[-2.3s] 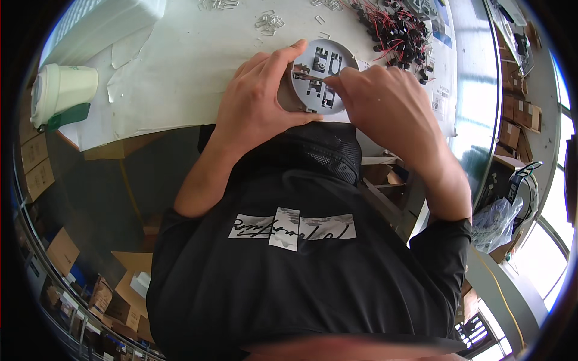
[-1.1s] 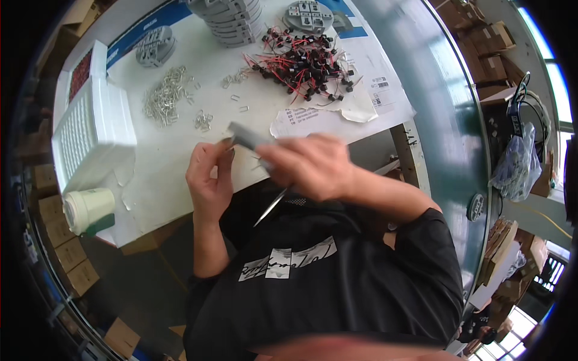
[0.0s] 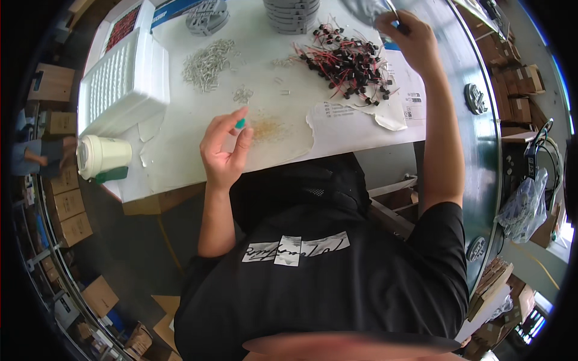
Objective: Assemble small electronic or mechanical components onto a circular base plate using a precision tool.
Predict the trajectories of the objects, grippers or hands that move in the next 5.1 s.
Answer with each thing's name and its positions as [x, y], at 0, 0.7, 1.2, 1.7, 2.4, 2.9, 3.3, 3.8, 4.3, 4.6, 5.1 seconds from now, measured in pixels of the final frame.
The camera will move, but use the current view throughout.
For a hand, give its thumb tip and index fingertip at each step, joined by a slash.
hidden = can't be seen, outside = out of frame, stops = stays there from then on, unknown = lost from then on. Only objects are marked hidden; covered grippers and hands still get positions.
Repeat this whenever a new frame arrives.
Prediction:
round gray base plate: [368, 9] [279, 127] [280, 129] [274, 130] [281, 127] [281, 127] [287, 126] [290, 116] stops
slim metal hand tool: [396, 16] [284, 76] [292, 66] [293, 69] [289, 96] [282, 102] [376, 93] [363, 97] [395, 86] [435, 98] [357, 102]
small green plastic piece: [240, 124] hidden hidden hidden hidden hidden [275, 106] [279, 103] [284, 105] [284, 103] [285, 98]
small black component with red wires: hidden hidden hidden hidden hidden hidden hidden hidden [386, 95] [415, 86] [320, 116]
left hand: [251, 129]/[245, 111] [285, 156]/[269, 104] [295, 153]/[272, 103] [294, 152]/[270, 104] [291, 152]/[270, 104] [292, 148]/[268, 106] [278, 113]/[276, 101] [281, 109]/[279, 98] [292, 121]/[287, 92] [318, 141]/[287, 81] [308, 126]/[317, 117]
right hand: [383, 27]/[382, 22] [293, 91]/[297, 83] [295, 97]/[302, 85] [294, 94]/[303, 86] [295, 106]/[292, 96] [291, 104]/[289, 95] [355, 86]/[338, 87] [347, 93]/[334, 91] [386, 99]/[390, 92] [425, 88]/[409, 81] [327, 121]/[314, 106]

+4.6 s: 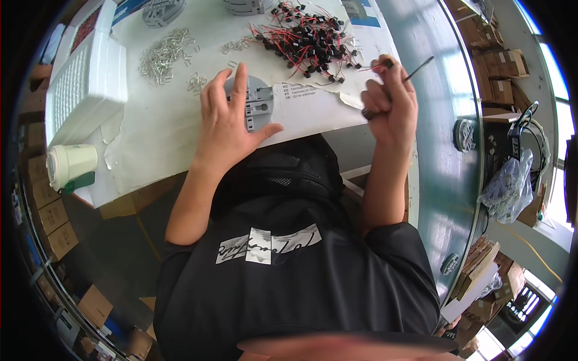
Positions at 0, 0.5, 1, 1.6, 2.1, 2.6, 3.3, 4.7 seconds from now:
round gray base plate: [247, 104] [247, 104] [247, 104] [252, 104] [245, 105] [241, 101] [259, 106] [256, 108]
slim metal hand tool: [409, 76] [316, 81] [313, 117] [273, 116] [267, 152] [306, 78] [264, 111] [264, 114]
small green plastic piece: [242, 88] [238, 82] [238, 82] [238, 82] [238, 82] [260, 111] [284, 100] hidden
small black component with red wires: [387, 63] [275, 99] [266, 106] [266, 107] [265, 108] hidden hidden hidden
left hand: [281, 126]/[244, 65] [259, 111]/[272, 100] [250, 109]/[257, 107] [252, 118]/[245, 95] [255, 126]/[236, 71] [266, 130]/[232, 71] [264, 142]/[246, 79] [267, 144]/[248, 80]
right hand: [398, 65]/[379, 58] [283, 104]/[268, 88] [269, 111]/[262, 95] [285, 108]/[275, 104] [276, 132]/[274, 119] [315, 77]/[299, 96] [277, 113]/[301, 117] [279, 117]/[299, 116]

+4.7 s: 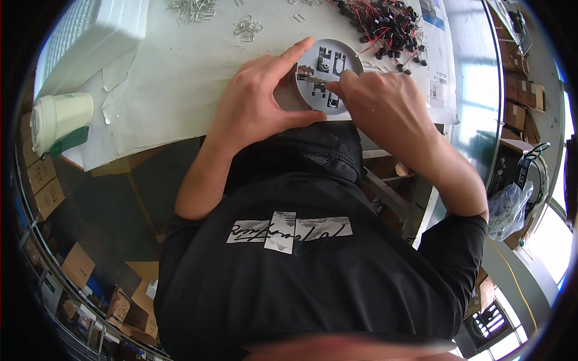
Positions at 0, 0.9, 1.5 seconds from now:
round gray base plate: [329, 76] [492, 53] [511, 103]
slim metal hand tool: [318, 81] [492, 66] outside
left hand: [314, 116]/[313, 39] [264, 64]/[270, 51] [288, 76]/[288, 66]
right hand: [337, 90]/[357, 94] [484, 52]/[495, 53] outside

